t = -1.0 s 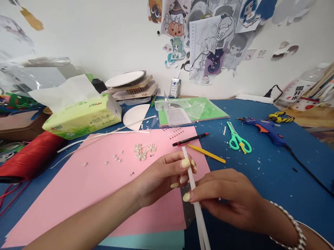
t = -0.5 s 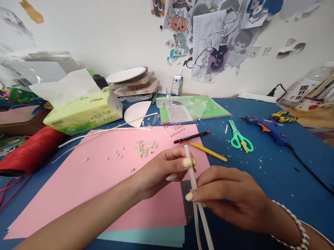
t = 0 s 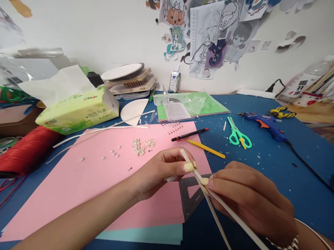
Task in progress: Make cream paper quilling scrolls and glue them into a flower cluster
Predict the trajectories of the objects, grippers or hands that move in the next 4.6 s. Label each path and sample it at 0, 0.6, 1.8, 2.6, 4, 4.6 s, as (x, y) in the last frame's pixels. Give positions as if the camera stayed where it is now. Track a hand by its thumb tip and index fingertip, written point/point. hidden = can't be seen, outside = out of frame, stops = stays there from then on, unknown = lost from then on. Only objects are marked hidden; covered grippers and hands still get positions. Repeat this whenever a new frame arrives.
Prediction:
cream paper quilling strip: (207, 190) (207, 186) (192, 170) (192, 170) (199, 191) (199, 196)
left hand: (195, 167)/(191, 170) (195, 169)/(192, 169) (193, 161)/(193, 167) (194, 174)/(195, 170) (209, 201)/(201, 195) (207, 210)/(198, 200)
right hand: (211, 192)/(208, 188) (212, 188)/(208, 183) (199, 169)/(194, 171) (198, 172)/(196, 178) (201, 165)/(202, 176) (197, 180)/(205, 190)

